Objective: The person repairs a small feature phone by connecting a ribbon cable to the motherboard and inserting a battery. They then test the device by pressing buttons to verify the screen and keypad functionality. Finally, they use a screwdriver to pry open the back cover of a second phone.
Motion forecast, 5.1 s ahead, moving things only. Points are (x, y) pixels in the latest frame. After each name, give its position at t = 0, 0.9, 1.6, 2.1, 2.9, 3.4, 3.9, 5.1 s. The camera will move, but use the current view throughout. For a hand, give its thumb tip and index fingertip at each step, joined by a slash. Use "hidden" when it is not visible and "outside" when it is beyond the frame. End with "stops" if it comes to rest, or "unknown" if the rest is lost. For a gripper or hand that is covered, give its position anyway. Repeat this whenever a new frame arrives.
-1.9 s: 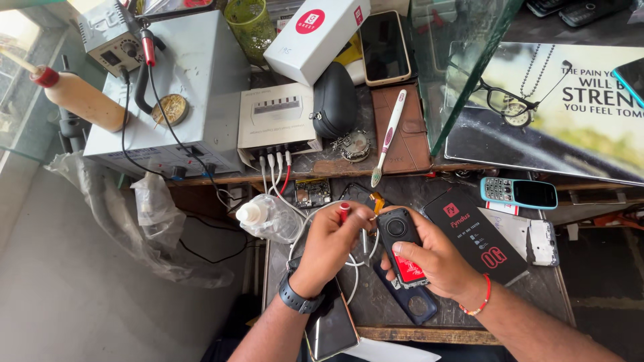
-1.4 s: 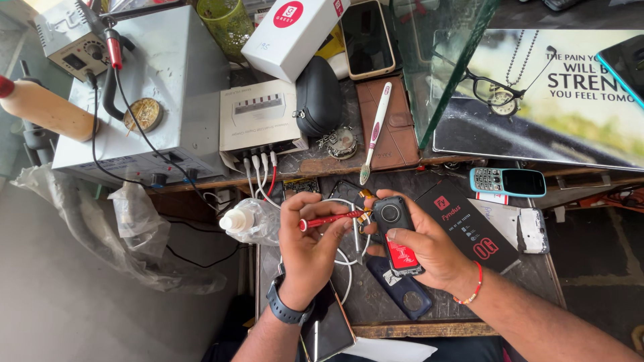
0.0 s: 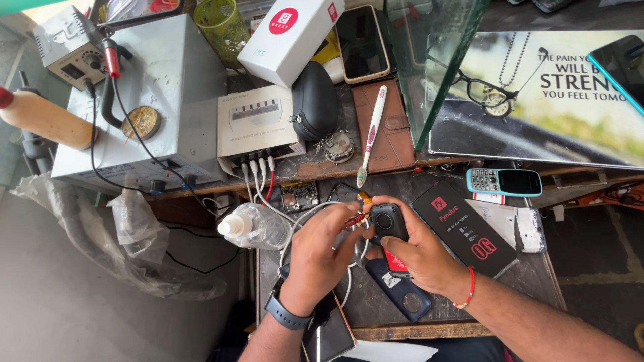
small red screwdriver: (353, 220) (362, 213) (301, 233) (314, 276) (271, 307) (287, 307) (281, 299) (273, 301)
large touchscreen smartphone: (328, 328) (328, 328) (328, 328) (321, 312) (303, 297) (305, 294) (303, 291) (299, 292)
left hand: (363, 231)/(348, 209) (360, 228)/(353, 204) (309, 244)/(312, 221) (330, 286)/(297, 246) (292, 308)/(275, 293) (315, 338)/(284, 307) (304, 336)/(277, 289) (302, 341)/(271, 266)

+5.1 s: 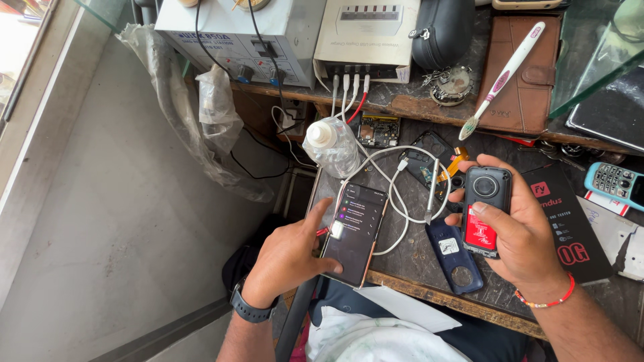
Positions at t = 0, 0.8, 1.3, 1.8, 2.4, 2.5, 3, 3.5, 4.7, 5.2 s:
small red screwdriver: (322, 231) (319, 220) (330, 236) (326, 229) (329, 236) (331, 237) (332, 242) hidden (321, 225) (319, 236)
left hand: (338, 279)/(330, 197) (340, 251)/(324, 189) (323, 239)/(340, 228) (320, 233)/(339, 208) (322, 242)/(342, 222) (323, 242)/(341, 227) (324, 246)/(342, 234) (338, 257)/(363, 243) (322, 218)/(330, 205) (339, 227)/(338, 227)

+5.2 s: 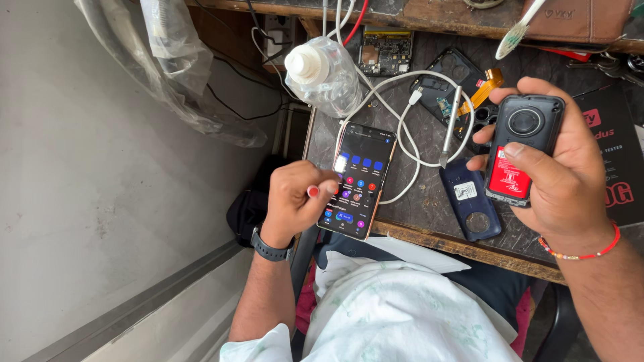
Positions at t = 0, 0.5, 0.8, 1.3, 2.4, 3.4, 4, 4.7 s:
black feature phone with red battery: (521, 149) (519, 151) (520, 153) (522, 152) (519, 149) (512, 146) (509, 136) (523, 149)
small red screwdriver: (314, 191) (317, 186) (320, 224) (302, 214) (280, 186) (268, 172) (257, 178) (275, 171)
left hand: (336, 179)/(335, 179) (328, 173)/(336, 159) (328, 214)/(342, 203) (314, 199)/(329, 179) (291, 165)/(290, 139) (267, 164)/(265, 128) (263, 158)/(259, 128) (265, 159)/(264, 124)
right hand: (509, 152)/(522, 92) (511, 153)/(521, 89) (510, 152)/(520, 91) (511, 151)/(520, 91) (508, 147)/(518, 86) (503, 145)/(513, 93) (503, 132)/(512, 75) (515, 145)/(523, 83)

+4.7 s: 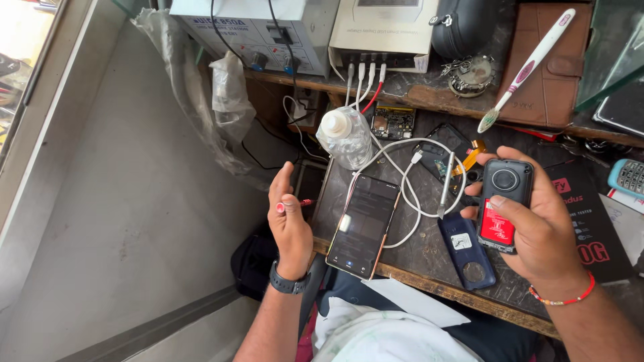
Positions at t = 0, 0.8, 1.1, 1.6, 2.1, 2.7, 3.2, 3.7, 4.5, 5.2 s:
small red screwdriver: (294, 205) (295, 203) (296, 205) (293, 208) (295, 208) (285, 193) (315, 191) (314, 190) (325, 199) (330, 212)
left hand: (288, 194)/(288, 166) (277, 199)/(271, 167) (280, 201)/(272, 169) (287, 199)/(279, 168) (288, 202)/(281, 169) (312, 198)/(314, 186) (342, 219)/(344, 197) (340, 216)/(342, 196) (337, 223)/(345, 217) (354, 274)/(357, 229)

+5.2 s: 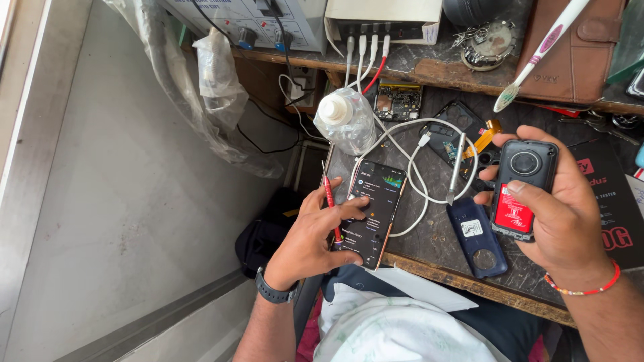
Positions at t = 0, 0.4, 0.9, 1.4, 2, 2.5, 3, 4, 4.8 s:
small red screwdriver: (330, 200) (326, 198) (313, 201) (325, 198) (327, 197) (326, 199) (327, 201) (309, 199) (305, 193)
left hand: (358, 264)/(360, 218) (358, 244)/(353, 216) (342, 211)/(345, 203) (354, 211)/(356, 201) (355, 211)/(357, 205) (353, 213)/(352, 211) (354, 215)/(350, 215) (342, 213)/(338, 210) (348, 229)/(331, 214)

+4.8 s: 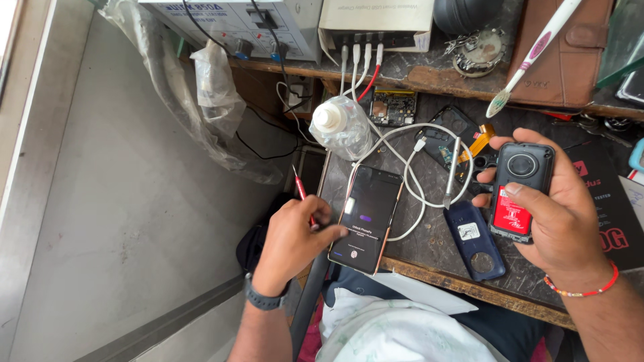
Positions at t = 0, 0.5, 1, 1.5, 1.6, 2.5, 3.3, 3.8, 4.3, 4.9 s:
small red screwdriver: (303, 195) (328, 190) (325, 190) (317, 187) (327, 180) (309, 196) (309, 196) (307, 195) (319, 198) (325, 202)
left hand: (346, 230)/(329, 216) (352, 259)/(324, 229) (351, 256)/(326, 228) (351, 207)/(346, 191) (359, 207)/(355, 181) (335, 202)/(334, 205) (334, 205)/(334, 209) (324, 203)/(326, 212) (341, 214)/(338, 220) (346, 220)/(341, 222)

